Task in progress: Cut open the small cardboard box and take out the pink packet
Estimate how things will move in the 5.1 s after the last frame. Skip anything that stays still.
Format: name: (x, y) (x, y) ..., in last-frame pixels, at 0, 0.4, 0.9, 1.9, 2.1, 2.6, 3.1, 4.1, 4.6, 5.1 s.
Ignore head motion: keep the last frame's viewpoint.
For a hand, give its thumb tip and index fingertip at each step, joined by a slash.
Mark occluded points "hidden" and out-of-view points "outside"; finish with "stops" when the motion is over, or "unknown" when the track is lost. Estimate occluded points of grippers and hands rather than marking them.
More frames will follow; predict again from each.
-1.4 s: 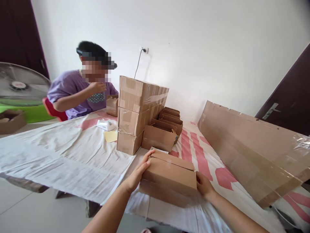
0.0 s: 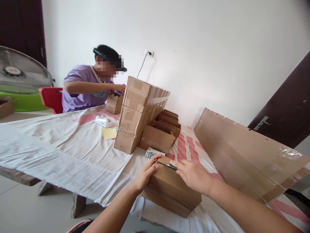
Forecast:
green utility knife: (173, 167) (190, 175) (211, 187) (213, 214) stops
right hand: (179, 170)/(171, 162) (196, 179)/(186, 170) (212, 190)/(204, 181) (181, 170)/(178, 170) (179, 167)/(177, 171) (180, 163)/(179, 167) (187, 188)/(185, 192) (183, 176)/(187, 182) (176, 170)/(178, 174) (179, 172)/(175, 178)

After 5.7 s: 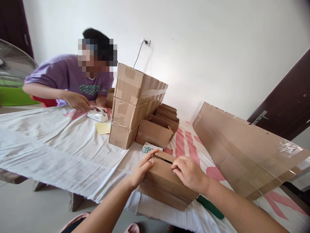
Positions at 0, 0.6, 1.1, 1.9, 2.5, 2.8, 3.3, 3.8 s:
right hand: (176, 167)/(174, 170) (177, 162)/(173, 167) (205, 181)/(203, 183) (209, 222)/(203, 225) (211, 228)/(205, 226) outside/(203, 225) (219, 221)/(215, 217) (213, 228)/(207, 214)

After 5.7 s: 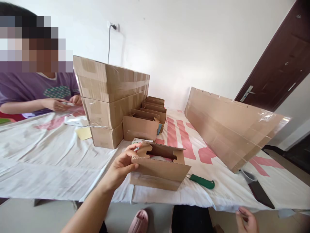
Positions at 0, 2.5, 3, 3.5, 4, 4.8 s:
small cardboard box: (159, 166) (157, 174) (165, 177) (168, 182) (141, 152) (134, 143)
pink wipes packet: (161, 159) hidden hidden hidden (158, 117) (143, 155)
left hand: (138, 162)/(137, 159) (143, 188)/(140, 146) (150, 193)/(146, 150) (150, 194)/(148, 151) (132, 163)/(124, 139) (149, 165)/(138, 149)

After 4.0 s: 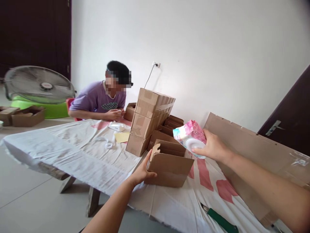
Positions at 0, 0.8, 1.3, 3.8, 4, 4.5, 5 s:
small cardboard box: (168, 165) (169, 155) (169, 155) (163, 161) (164, 159) (165, 158) (169, 156)
pink wipes packet: (190, 138) (170, 168) (172, 160) (171, 193) stops
left hand: (156, 174)/(152, 150) (173, 179)/(165, 161) (169, 169)/(162, 153) (147, 170)/(141, 159) (147, 169)/(142, 161) (148, 167)/(145, 158) (153, 166)/(148, 153)
right hand: (192, 150)/(195, 137) (175, 178)/(174, 160) (179, 169)/(189, 150) unknown

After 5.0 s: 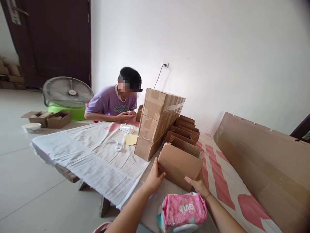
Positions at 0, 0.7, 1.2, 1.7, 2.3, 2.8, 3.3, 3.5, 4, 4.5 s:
small cardboard box: (180, 164) (181, 161) (181, 160) (180, 156) stops
pink wipes packet: (183, 212) (183, 212) (183, 212) (185, 212) (176, 192) (168, 177) (168, 177) stops
left hand: (163, 173)/(157, 158) (170, 176)/(166, 163) (174, 178)/(171, 167) outside/(179, 188) (164, 198)/(167, 175) (156, 172)/(156, 166) (156, 170)/(153, 163) (161, 175)/(157, 162) (170, 186)/(168, 169) (152, 168)/(147, 162)
right hand: (187, 177)/(189, 165) (186, 174)/(189, 168) (185, 178)/(191, 173) (186, 178)/(191, 175) (187, 179)/(191, 176) (186, 180)/(188, 175) (184, 186)/(183, 186) (183, 186)/(181, 183) stops

